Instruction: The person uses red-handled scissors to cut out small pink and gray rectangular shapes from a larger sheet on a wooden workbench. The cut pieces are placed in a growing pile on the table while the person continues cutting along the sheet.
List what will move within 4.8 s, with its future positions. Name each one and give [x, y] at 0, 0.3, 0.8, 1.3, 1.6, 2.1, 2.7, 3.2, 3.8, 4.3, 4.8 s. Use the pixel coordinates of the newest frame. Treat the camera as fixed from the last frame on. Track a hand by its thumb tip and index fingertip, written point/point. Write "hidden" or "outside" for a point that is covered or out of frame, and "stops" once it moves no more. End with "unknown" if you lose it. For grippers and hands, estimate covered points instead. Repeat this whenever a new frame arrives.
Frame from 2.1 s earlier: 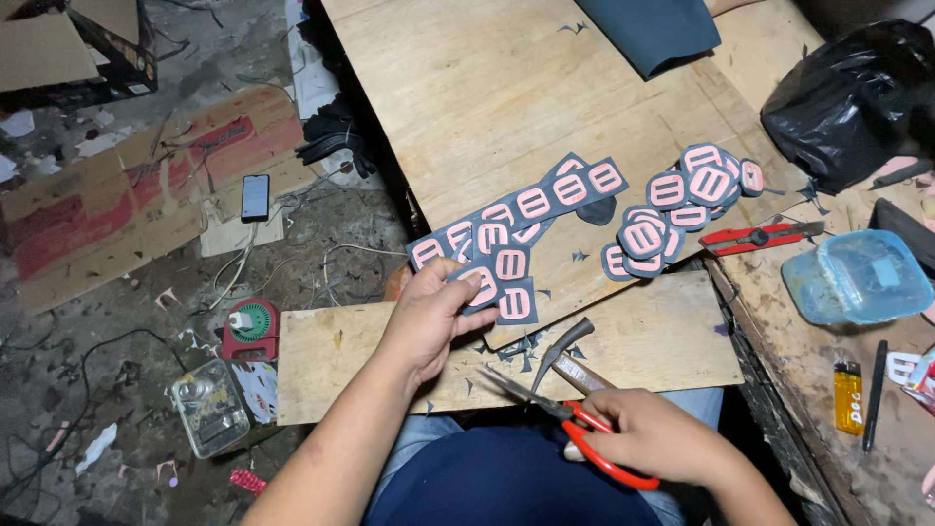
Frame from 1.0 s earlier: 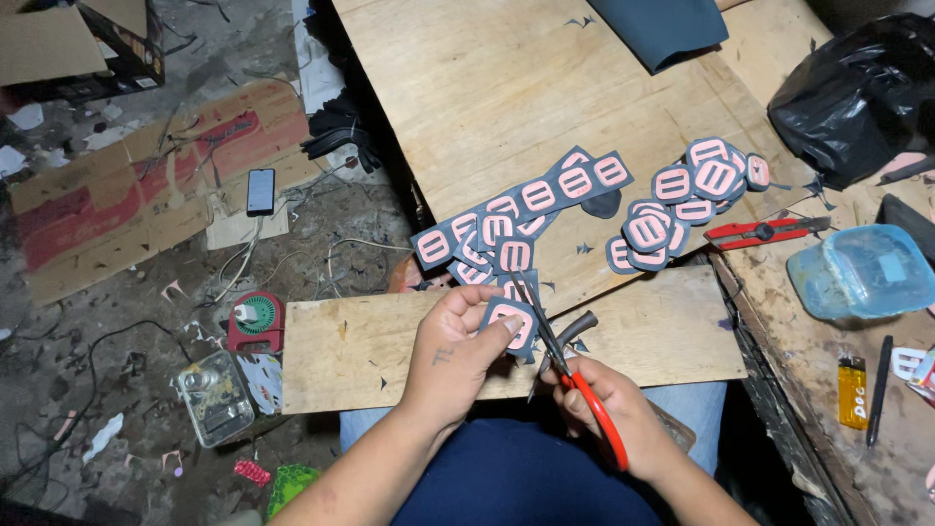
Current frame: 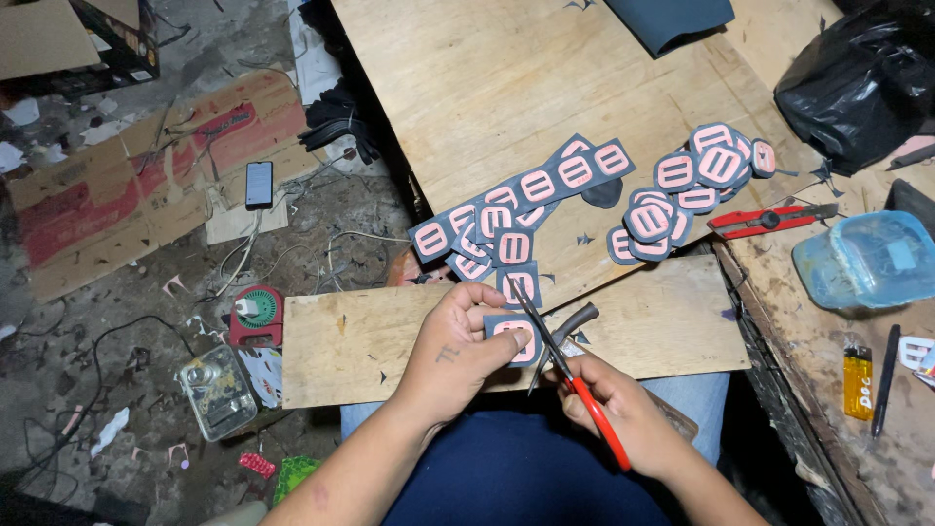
red-handled scissors: [567, 373] [570, 373] [573, 371] [575, 370] [565, 370] [571, 372] [575, 374] [569, 374] [574, 375] [578, 369] [721, 234]
pink and gray buckle piece: [511, 339] [510, 339] [506, 323] [496, 319] [511, 331] [512, 330] [510, 324] [515, 335] [512, 338] [522, 345] [647, 242]
left hand: [522, 334]/[509, 305] [521, 334]/[506, 305] [510, 321]/[498, 300] [510, 316]/[508, 298] [523, 332]/[513, 304] [520, 327]/[510, 304] [515, 325]/[504, 300] [527, 338]/[535, 328] [521, 339]/[534, 335] [528, 351]/[529, 337] [523, 306]/[537, 274]
right hand: [564, 407]/[549, 380] [568, 405]/[555, 384] [574, 399]/[561, 389] [571, 394]/[560, 383] [561, 399]/[548, 378] [571, 397]/[554, 385] [578, 399]/[563, 392] [567, 403]/[552, 382] [574, 401]/[557, 390] [577, 398]/[572, 389] [669, 261]/[669, 253]

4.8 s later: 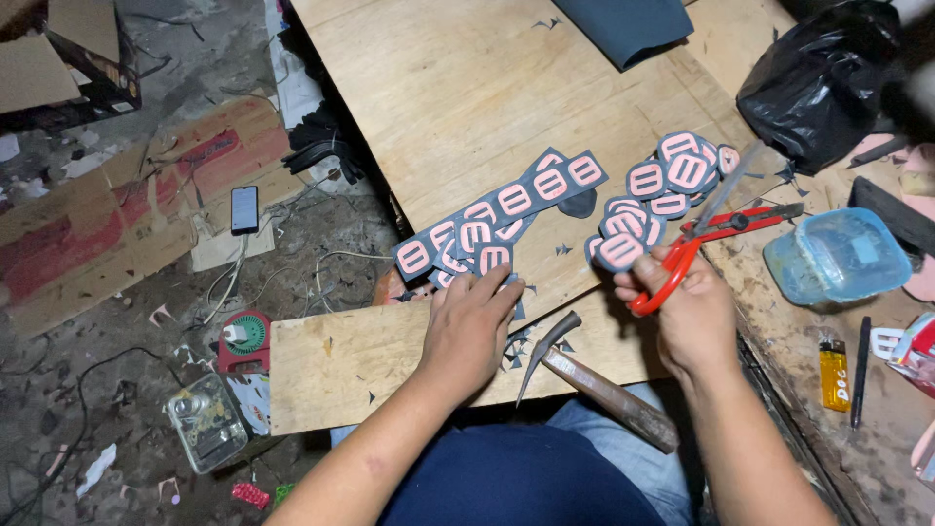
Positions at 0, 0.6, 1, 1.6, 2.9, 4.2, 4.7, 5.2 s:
red-handled scissors: [691, 238] [603, 310] [557, 351] [546, 358] [553, 368] [555, 369] [563, 374] [574, 377]
pink and gray buckle piece: [491, 301] [483, 305] [478, 308] [496, 317] [503, 330] [505, 334] [493, 330] [489, 326]
left hand: [504, 318]/[516, 286] [499, 331]/[513, 305] [489, 308]/[491, 288] [504, 317]/[508, 300] [512, 331]/[523, 324] [515, 332]/[524, 325] [497, 329]/[511, 325] [493, 332]/[502, 313]
right hand: [644, 267]/[644, 260] [582, 343]/[585, 326] [553, 372]/[540, 363] [548, 375]/[526, 373] [553, 388]/[534, 381] [554, 393]/[539, 382] [564, 399]/[555, 398] [573, 400]/[559, 393]

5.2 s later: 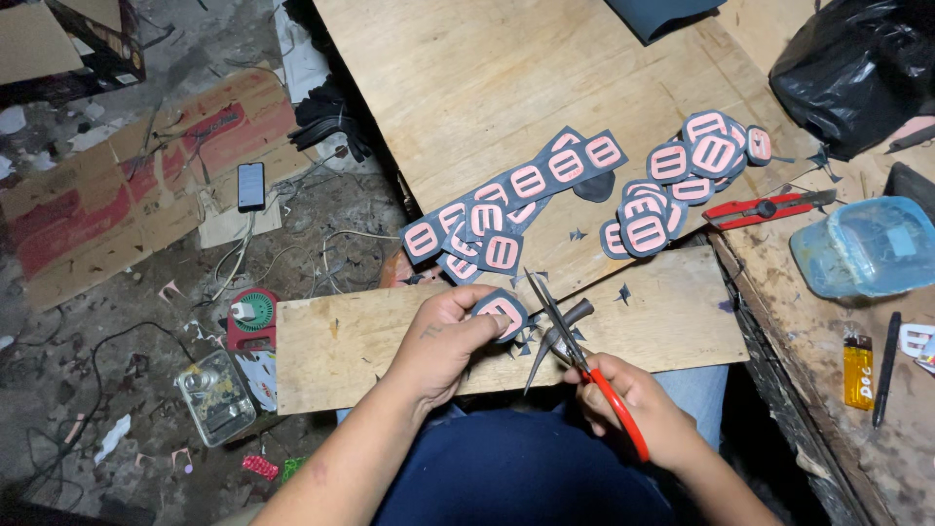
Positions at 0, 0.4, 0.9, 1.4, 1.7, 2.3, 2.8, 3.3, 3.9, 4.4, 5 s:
red-handled scissors: [584, 367] [567, 368] [572, 369] [576, 373] [572, 372] [586, 376] [665, 257] [544, 351] [532, 358] [561, 344] [554, 348]
pink and gray buckle piece: [500, 314] [508, 332] [509, 335] [509, 332] [513, 336] [505, 345] [615, 283] [654, 220] stops
pink and gray buckle piece: [500, 251] [500, 251] [500, 251] [500, 251] [500, 251] [500, 251] [500, 251] [500, 251] [500, 251] [505, 274] [512, 305]
left hand: [503, 320]/[512, 300] [516, 333]/[527, 321] [515, 334]/[526, 328] [516, 333]/[527, 327] [519, 335]/[529, 325] [508, 348]/[523, 343] [544, 315]/[543, 299] [526, 326]/[536, 311] [439, 273]/[426, 273] [504, 267]/[502, 251] [519, 303]/[516, 291]
right hand: [583, 391]/[568, 382] [567, 391]/[551, 378] [570, 397]/[557, 386] [575, 404]/[560, 385] [571, 400]/[555, 384] [590, 408]/[587, 405] [627, 296]/[632, 277] [584, 369]/[540, 394] [568, 373]/[536, 403] [584, 366]/[549, 380] [554, 373]/[534, 358]

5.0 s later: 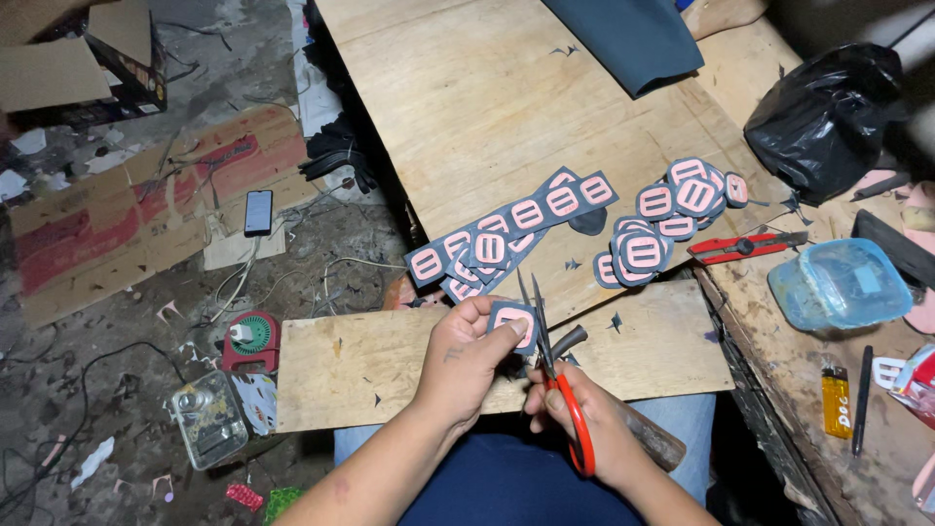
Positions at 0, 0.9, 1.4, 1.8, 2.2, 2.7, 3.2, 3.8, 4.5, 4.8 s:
red-handled scissors: [549, 368] [558, 387] [595, 351] [595, 350] [577, 356] [545, 383] [550, 382] [555, 380] [557, 384] [560, 388]
pink and gray buckle piece: [511, 324] [494, 331] [519, 356] [532, 367] [516, 351] [502, 342] [498, 341] [507, 344] stops
left hand: [518, 322]/[516, 311] [505, 332]/[498, 308] [534, 363]/[536, 354] [545, 373]/[557, 367] [524, 353]/[531, 348] [515, 342]/[521, 342] [510, 345]/[520, 344] [514, 347]/[520, 335] [513, 353]/[523, 349] [510, 356]/[524, 351]
right hand: [549, 392]/[530, 379] [556, 406]/[545, 405] [560, 394]/[565, 362] [559, 389]/[566, 356] [555, 395]/[551, 376] [541, 408]/[526, 395] [553, 407]/[537, 403] [554, 403]/[536, 390] [559, 409]/[542, 401] [563, 414]/[548, 407]

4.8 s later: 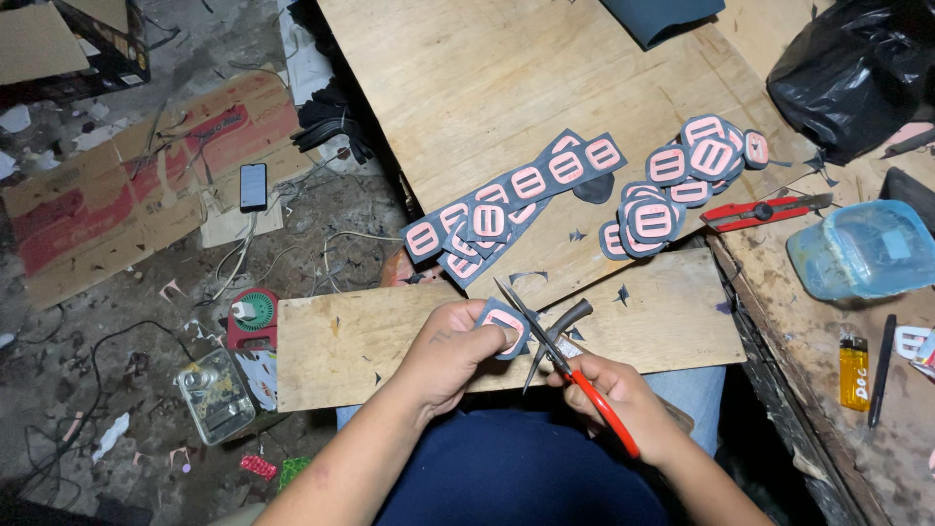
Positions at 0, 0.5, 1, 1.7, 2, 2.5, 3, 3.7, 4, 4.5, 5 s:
red-handled scissors: [564, 365] [570, 360] [562, 360] [568, 366] [594, 322] [726, 207] [523, 357] [703, 161] [716, 161] [783, 148] [577, 314]
pink and gray buckle piece: [503, 329] [504, 317] [515, 328] [505, 331] [555, 367] [692, 205] [674, 219] stops
left hand: [511, 335]/[525, 330] [510, 322]/[512, 305] [522, 334]/[533, 322] [514, 340]/[523, 328] [555, 388]/[553, 355] [526, 341]/[528, 329] [500, 319]/[511, 320] [397, 292]/[387, 267] [409, 298]/[402, 277] [429, 293]/[424, 273] [495, 233]/[467, 181]
right hand: [568, 392]/[552, 384] [569, 382]/[557, 382] [558, 385]/[543, 370] [568, 390]/[560, 388] [569, 362]/[572, 334] [692, 226]/[686, 234] [532, 383]/[525, 392] [665, 192]/[721, 192] [701, 189]/[722, 199] [743, 170]/[769, 173] [561, 355]/[568, 337]

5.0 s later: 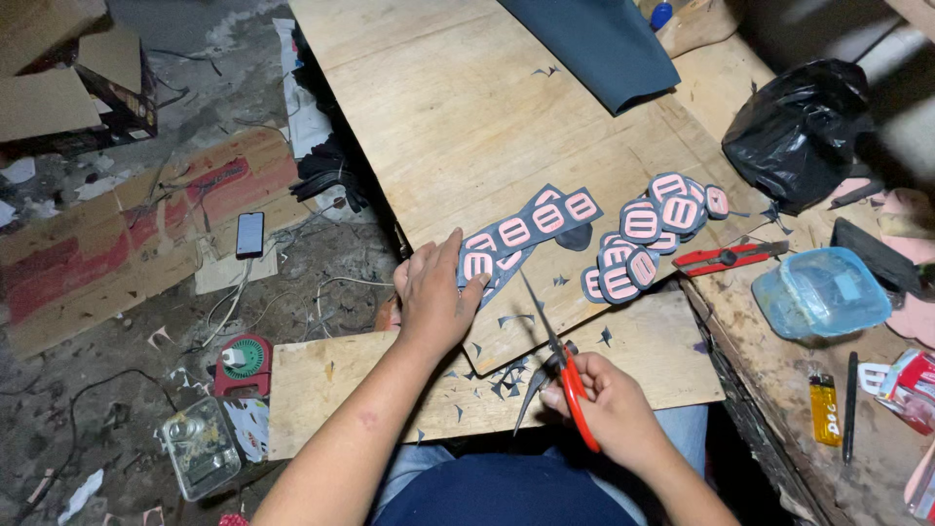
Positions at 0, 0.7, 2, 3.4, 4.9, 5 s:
red-handled scissors: [562, 355] [547, 384] [552, 399] stops
pink and gray buckle piece: [478, 266] [495, 343] [501, 361] [503, 371] stops
left hand: [483, 279]/[457, 232] [500, 351]/[513, 344] [507, 366]/[519, 355] [505, 372]/[519, 359] [510, 372]/[511, 350] [509, 371]/[512, 350]
right hand: [548, 396]/[555, 378] [544, 410]/[527, 396] [549, 425]/[534, 404] [548, 426]/[533, 413] stops

